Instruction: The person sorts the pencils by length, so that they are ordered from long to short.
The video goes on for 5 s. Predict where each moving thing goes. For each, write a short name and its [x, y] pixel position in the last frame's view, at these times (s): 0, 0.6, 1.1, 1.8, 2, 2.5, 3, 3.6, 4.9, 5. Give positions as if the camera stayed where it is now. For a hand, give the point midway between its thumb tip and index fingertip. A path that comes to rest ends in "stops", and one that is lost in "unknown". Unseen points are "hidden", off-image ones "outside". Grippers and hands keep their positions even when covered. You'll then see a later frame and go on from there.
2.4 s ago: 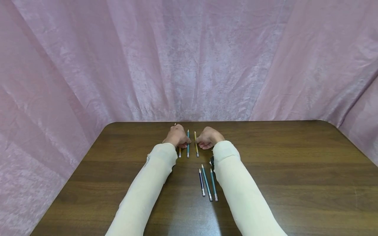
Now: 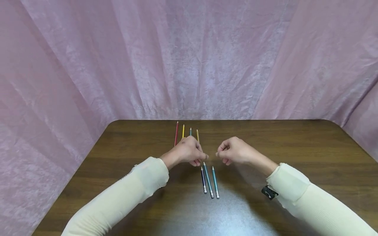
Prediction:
longer teal pencil: [209, 180] [209, 180] [214, 180] [217, 181] [217, 179] [214, 173] [201, 162] [194, 150] [206, 138] [206, 138]
shorter teal pencil: [215, 182] [215, 182] [215, 182] [215, 182] [215, 182] [222, 184] [220, 184] [224, 174] [217, 143] [216, 144]
left hand: [203, 159] [207, 174] [212, 175] [217, 178] [218, 177] [214, 171] [201, 158] [194, 149] [204, 137] [204, 136]
right hand: [215, 155] [218, 175] [226, 177] [228, 179] [228, 178] [225, 179] [218, 180] [221, 169] [215, 140] [215, 140]

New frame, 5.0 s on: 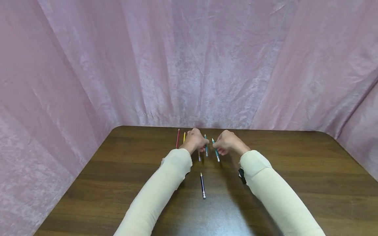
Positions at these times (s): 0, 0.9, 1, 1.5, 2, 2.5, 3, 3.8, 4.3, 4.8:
right hand: [214, 147] [212, 147] [212, 147] [214, 146] [215, 147] [214, 147] [211, 147] [211, 148] [212, 146] [210, 157]

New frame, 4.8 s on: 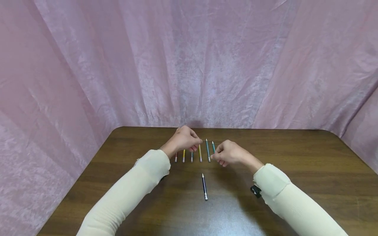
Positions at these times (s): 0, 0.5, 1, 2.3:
dark navy pencil: [204, 187] [204, 187] [204, 187] [224, 151]
left hand: [199, 143] [184, 151] [175, 156] [169, 160]
right hand: [211, 158] [203, 186] [204, 189] [223, 153]

